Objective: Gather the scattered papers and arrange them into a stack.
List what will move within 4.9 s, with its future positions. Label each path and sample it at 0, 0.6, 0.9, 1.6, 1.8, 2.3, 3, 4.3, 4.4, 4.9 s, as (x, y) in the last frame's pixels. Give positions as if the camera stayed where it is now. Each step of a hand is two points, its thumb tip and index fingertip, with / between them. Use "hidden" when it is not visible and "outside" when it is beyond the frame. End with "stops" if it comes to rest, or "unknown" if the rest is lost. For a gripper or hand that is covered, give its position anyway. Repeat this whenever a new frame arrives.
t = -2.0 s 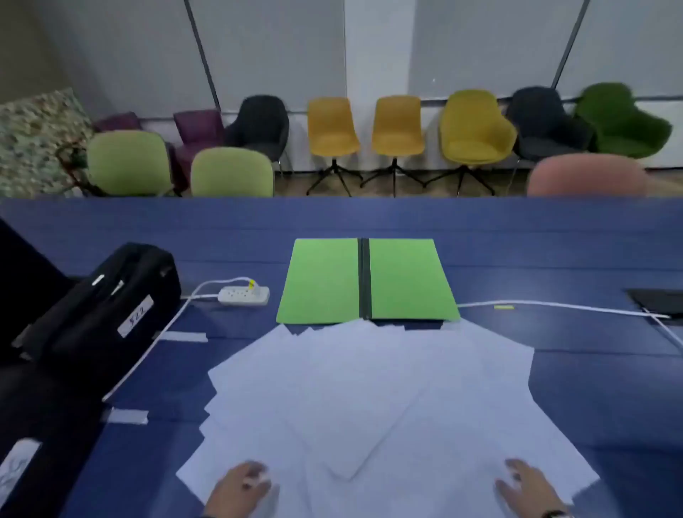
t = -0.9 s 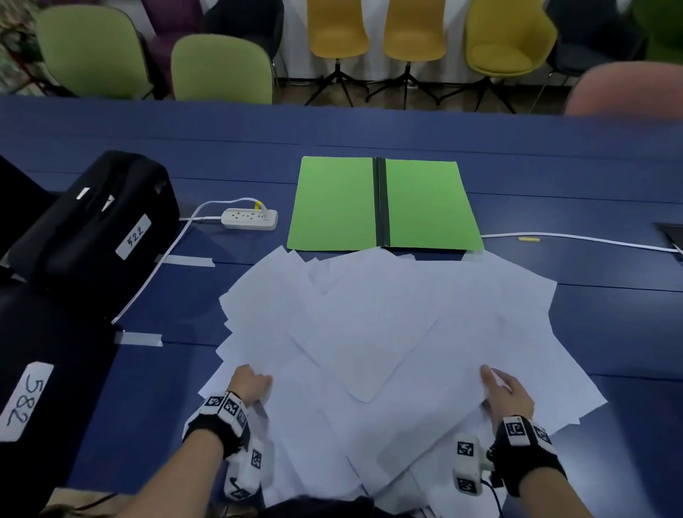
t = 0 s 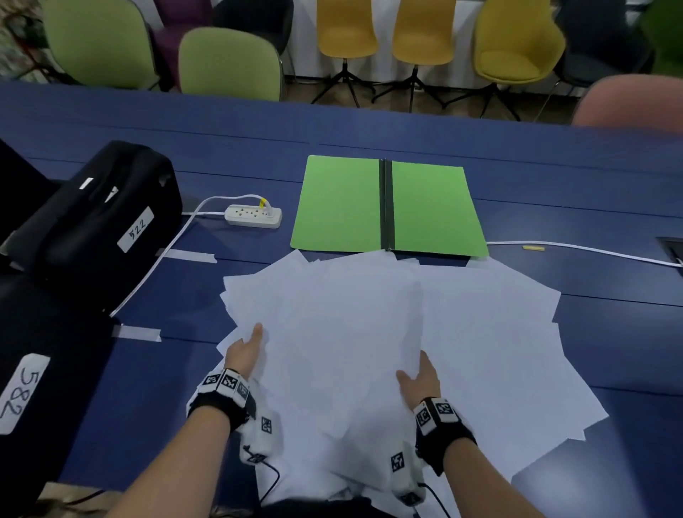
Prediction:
pile of white paper sheets: (357, 368) (384, 370) (379, 370) (372, 368) (371, 370) (367, 370) (385, 374) (394, 356) (388, 363) (373, 372)
left hand: (264, 325)/(253, 341) (254, 373)/(254, 364) (264, 377)/(264, 376) (282, 366)/(271, 368) (272, 372)/(268, 364) (275, 370)/(262, 367) (309, 386)/(288, 384) (305, 384)/(266, 380) (304, 377)/(267, 380) (289, 361)/(271, 373)
right hand: (400, 370)/(412, 352) (485, 416)/(533, 423) (461, 402)/(502, 412) (458, 367)/(447, 375) (446, 356)/(445, 364) (434, 382)/(438, 380) (517, 422)/(558, 446) (548, 323)/(559, 323) (503, 338)/(513, 339) (435, 376)/(448, 361)

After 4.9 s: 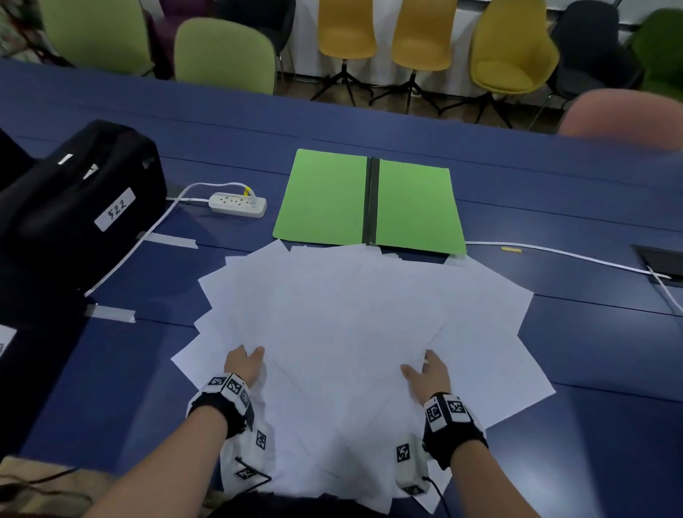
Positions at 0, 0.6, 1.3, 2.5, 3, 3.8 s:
pile of white paper sheets: (347, 363) (345, 361) (356, 358) (362, 358) (361, 362) (357, 334)
left hand: (261, 347)/(244, 359) (290, 362)/(259, 359) (277, 367)/(254, 357) (272, 368)/(255, 362) (276, 368)/(258, 362) (281, 377)/(257, 367)
right hand: (404, 367)/(419, 354) (409, 367)/(419, 356) (471, 380)/(471, 400) (485, 362)/(489, 357) (563, 316)/(585, 307) (479, 267)/(493, 260)

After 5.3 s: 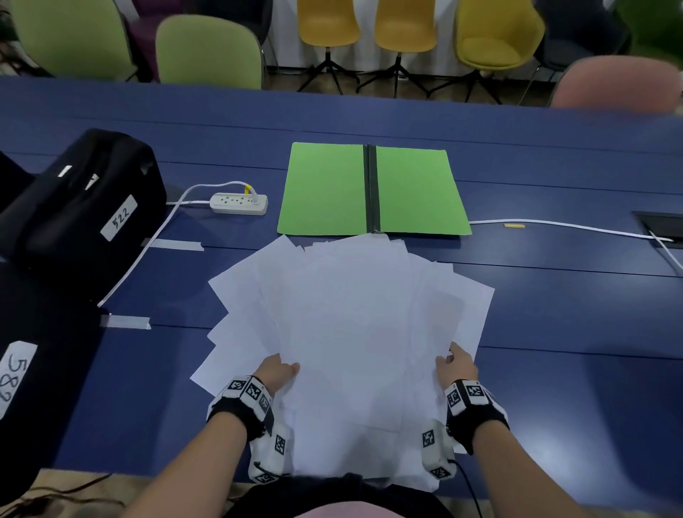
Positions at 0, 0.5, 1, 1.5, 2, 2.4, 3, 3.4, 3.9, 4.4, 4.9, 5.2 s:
pile of white paper sheets: (352, 352) (356, 349) (360, 337) (359, 357) (363, 354) (366, 353) (368, 338) (371, 349) (363, 349) (363, 349) (352, 348) (355, 351)
left hand: (298, 363)/(282, 362) (298, 339)/(278, 339) (308, 343)/(311, 334) (258, 366)/(229, 365) (273, 357)/(266, 352) (286, 339)/(258, 339) (282, 233)/(278, 221) (303, 306)/(295, 301) (273, 333)/(233, 334) (280, 350)/(271, 323) (275, 324)/(282, 336) (296, 335)/(288, 337)
right hand: (445, 360)/(445, 356) (444, 355)/(439, 360) (404, 340)/(426, 341) (438, 365)/(458, 372) (435, 365)/(450, 369) (437, 367)/(452, 369) (438, 369)/(450, 368) (435, 344)/(453, 369) (420, 371)/(437, 371) (429, 361)/(433, 361) (402, 359)/(404, 353) (451, 361)/(480, 364)

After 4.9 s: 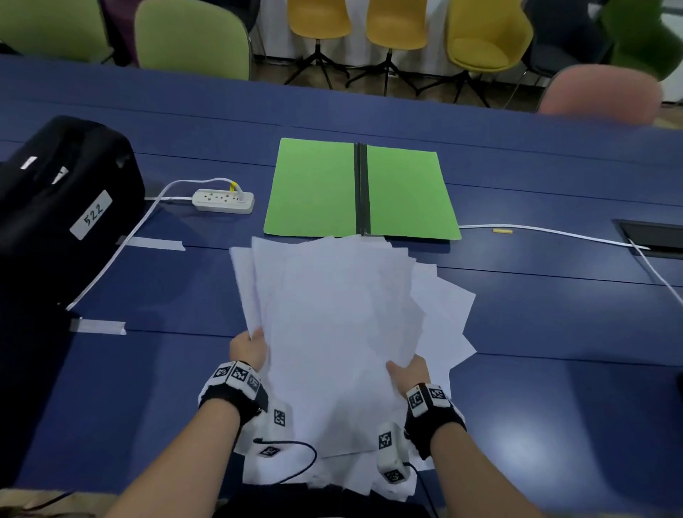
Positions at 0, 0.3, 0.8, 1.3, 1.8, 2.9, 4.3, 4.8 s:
left hand: (260, 330)/(267, 343) (282, 341)/(274, 343) (269, 359)/(260, 351) (276, 354)/(265, 347) (281, 362)/(272, 350) (269, 361)/(260, 354) (252, 358)/(249, 363) (252, 355)/(250, 358)
right hand: (390, 366)/(392, 359) (439, 368)/(467, 370) (451, 361)/(448, 370) (408, 358)/(404, 360) (430, 370)/(448, 358) (418, 341)/(420, 342) (452, 350)/(445, 351) (437, 345)/(434, 354)

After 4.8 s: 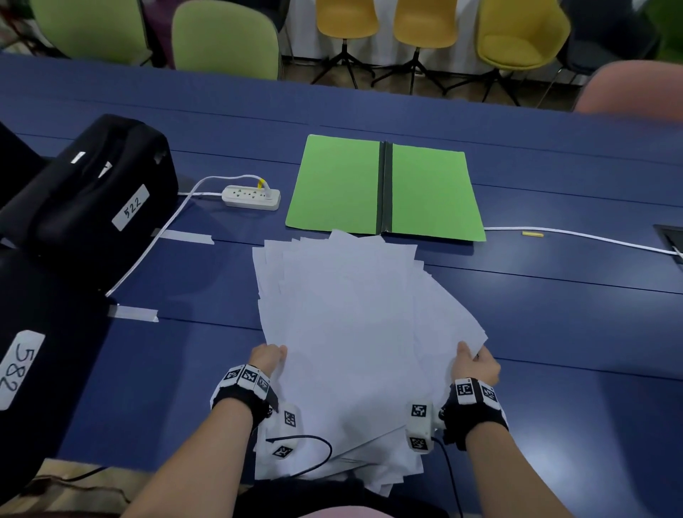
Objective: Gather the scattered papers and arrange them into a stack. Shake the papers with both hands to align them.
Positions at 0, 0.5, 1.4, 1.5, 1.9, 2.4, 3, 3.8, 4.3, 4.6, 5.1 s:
pile of white paper sheets: (354, 356) (353, 355) (349, 356) (350, 356) (356, 343) (349, 356) (353, 356) (350, 356) (359, 350) (345, 333) (341, 354)
left hand: (276, 348)/(273, 351) (287, 352)/(278, 359) (300, 320)/(282, 341) (304, 328)/(281, 343) (286, 343)/(286, 335) (301, 337)/(297, 334) (279, 331)/(273, 333) (288, 326)/(283, 327) (308, 335)/(291, 326) (289, 346)/(273, 334) (297, 342)/(281, 343)
right hand: (462, 348)/(458, 357) (458, 353)/(462, 354) (420, 355)/(446, 341) (436, 357)/(458, 347) (462, 328)/(462, 346) (410, 352)/(408, 365) (442, 330)/(432, 330) (417, 319)/(412, 318) (423, 337)/(466, 334) (406, 348)/(428, 341) (383, 370)/(389, 357)

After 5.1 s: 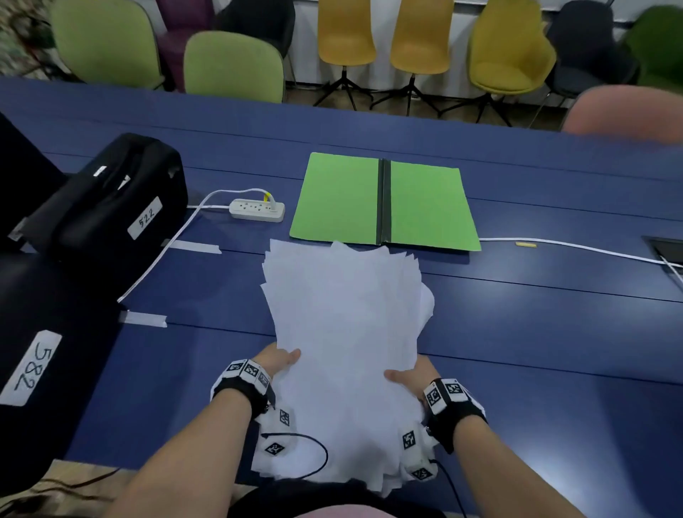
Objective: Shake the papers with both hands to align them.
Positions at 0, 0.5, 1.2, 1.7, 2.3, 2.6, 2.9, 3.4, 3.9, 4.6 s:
pile of white paper sheets: (344, 358) (358, 320) (356, 222) (377, 194) (388, 220) (388, 218) (402, 195) (397, 244) (397, 222) (385, 259)
left hand: (301, 345)/(286, 348) (318, 305)/(310, 297) (323, 250)/(304, 248) (337, 235)/(322, 225) (335, 258)/(325, 243) (337, 258)/(328, 242) (337, 252)/(334, 232) (343, 272)/(337, 238) (343, 240)/(340, 221) (339, 275)/(333, 239)
right hand: (384, 372)/(390, 361) (389, 334)/(403, 321) (405, 271)/(423, 265) (418, 242)/(433, 232) (436, 266)/(450, 251) (421, 270)/(434, 257) (444, 256)/(455, 239) (445, 263)/(464, 252) (437, 246)/(453, 247) (433, 281)/(441, 273)

